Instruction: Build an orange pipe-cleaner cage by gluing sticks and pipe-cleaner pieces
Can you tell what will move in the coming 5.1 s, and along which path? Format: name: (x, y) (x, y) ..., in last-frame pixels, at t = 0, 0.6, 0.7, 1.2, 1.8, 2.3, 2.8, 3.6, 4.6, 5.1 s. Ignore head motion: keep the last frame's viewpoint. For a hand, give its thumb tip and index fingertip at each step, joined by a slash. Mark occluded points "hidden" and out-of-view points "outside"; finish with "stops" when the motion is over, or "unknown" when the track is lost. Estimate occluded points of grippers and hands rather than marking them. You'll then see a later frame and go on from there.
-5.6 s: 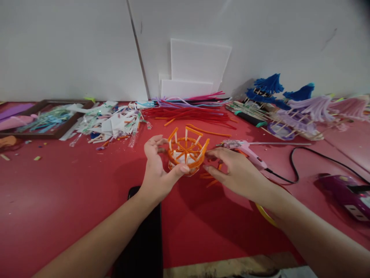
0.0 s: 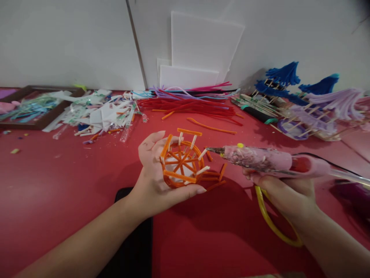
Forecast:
orange pipe-cleaner and stick cage: (182, 161) (182, 161) (182, 161) (182, 161) (179, 160) (179, 164) (186, 182) stops
pink hot glue gun: (272, 161) (273, 161) (273, 161) (271, 161) (250, 139) (257, 155) stops
short orange pipe-cleaner piece: (216, 186) (216, 186) (216, 186) (216, 186) (216, 186) (216, 186) (234, 142) (208, 157) stops
left hand: (201, 193)/(184, 155) (200, 191)/(183, 146) (201, 191)/(178, 142) (200, 192)/(181, 149) (200, 186)/(163, 136) (175, 213)/(155, 135) (147, 126)/(162, 140) (161, 136)/(170, 148) (166, 138)/(172, 147) (163, 138)/(172, 147)
right hand: (249, 173)/(243, 171) (252, 172)/(247, 172) (253, 172)/(248, 175) (252, 172)/(246, 176) (249, 149)/(263, 156) (219, 167)/(215, 168) (225, 135)/(227, 143) (206, 149)/(211, 156) (205, 151)/(215, 156) (206, 150)/(212, 153)

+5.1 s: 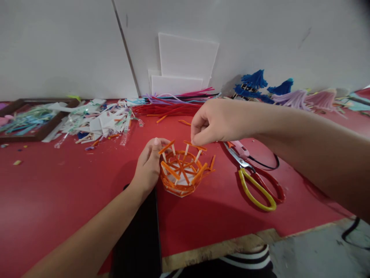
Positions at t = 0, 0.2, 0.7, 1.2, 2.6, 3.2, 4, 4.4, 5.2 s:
short orange pipe-cleaner piece: (195, 146) (195, 146) (195, 147) (194, 146) (194, 143) (193, 143) (188, 145) (187, 146) (185, 146)
left hand: (161, 137)/(169, 145) (161, 137)/(169, 145) (161, 136)/(169, 145) (163, 137)/(170, 145) (168, 140)/(170, 150) (167, 139)/(170, 151) (164, 153)/(170, 154) (170, 162)/(180, 144) (176, 162)/(189, 153)
right hand: (195, 143)/(200, 145) (196, 142)/(200, 145) (197, 144)/(201, 145) (196, 144)/(201, 146) (196, 141)/(199, 145) (195, 140)/(196, 143) (211, 143)/(205, 146) (201, 165)/(198, 164) (197, 161)/(197, 163)

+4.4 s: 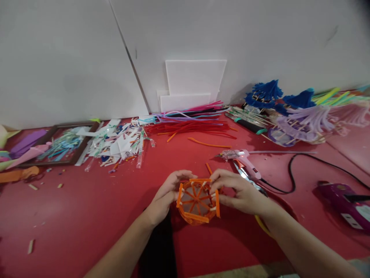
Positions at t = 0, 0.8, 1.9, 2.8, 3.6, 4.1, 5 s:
orange pipe-cleaner and stick cage: (197, 201) (198, 202) (201, 209) (199, 206) (200, 207) (199, 206) (197, 204)
short orange pipe-cleaner piece: (199, 180) (197, 180) (196, 187) hidden hidden hidden hidden
left hand: (184, 194)/(192, 176) (190, 196)/(202, 184) (196, 196)/(205, 184) (196, 208)/(207, 195) (198, 209)/(206, 195) (198, 209)/(206, 195) (194, 202)/(203, 193)
right hand: (213, 198)/(210, 195) (210, 193)/(209, 193) (220, 178)/(215, 181) (216, 214)/(210, 198) (215, 207)/(209, 203) (214, 207)/(211, 204) (224, 180)/(225, 176)

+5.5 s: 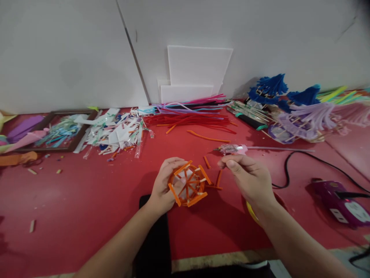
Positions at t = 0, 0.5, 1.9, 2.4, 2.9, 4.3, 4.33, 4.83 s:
pink hot glue gun: (235, 150) hidden (250, 143) (266, 182) (270, 231) (257, 232) (259, 233) (251, 242)
left hand: (185, 178)/(187, 165) (188, 180)/(193, 167) (202, 198)/(165, 167) (203, 192)/(182, 164) (196, 189)/(177, 164) (197, 191)/(176, 165) (197, 192)/(176, 165) (200, 193)/(178, 165)
right hand: (224, 160)/(222, 164) (175, 102)/(187, 127) (251, 155)/(253, 152) (247, 191)/(249, 189) (251, 223)/(244, 222) (248, 227)/(246, 233) (249, 227)/(245, 233) (241, 232)/(238, 236)

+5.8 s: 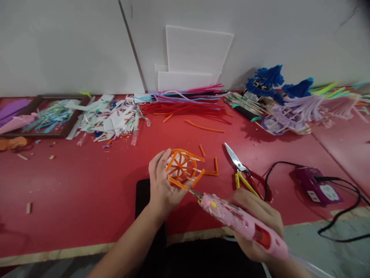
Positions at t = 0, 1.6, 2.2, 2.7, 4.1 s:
orange pipe-cleaner and stick cage: (183, 168) (180, 166) (184, 181) (184, 181) (193, 205)
pink hot glue gun: (241, 223) (243, 140) stops
short orange pipe-cleaner piece: (211, 174) (211, 174) hidden hidden (194, 182)
left hand: (192, 177)/(172, 150) (191, 177)/(165, 154) (187, 215)/(174, 184) (150, 179)/(151, 166) (194, 193)/(192, 189)
right hand: (235, 217)/(231, 213) (243, 147)/(250, 153) (214, 172)/(211, 174) (223, 171)/(215, 173) (199, 182)/(198, 185)

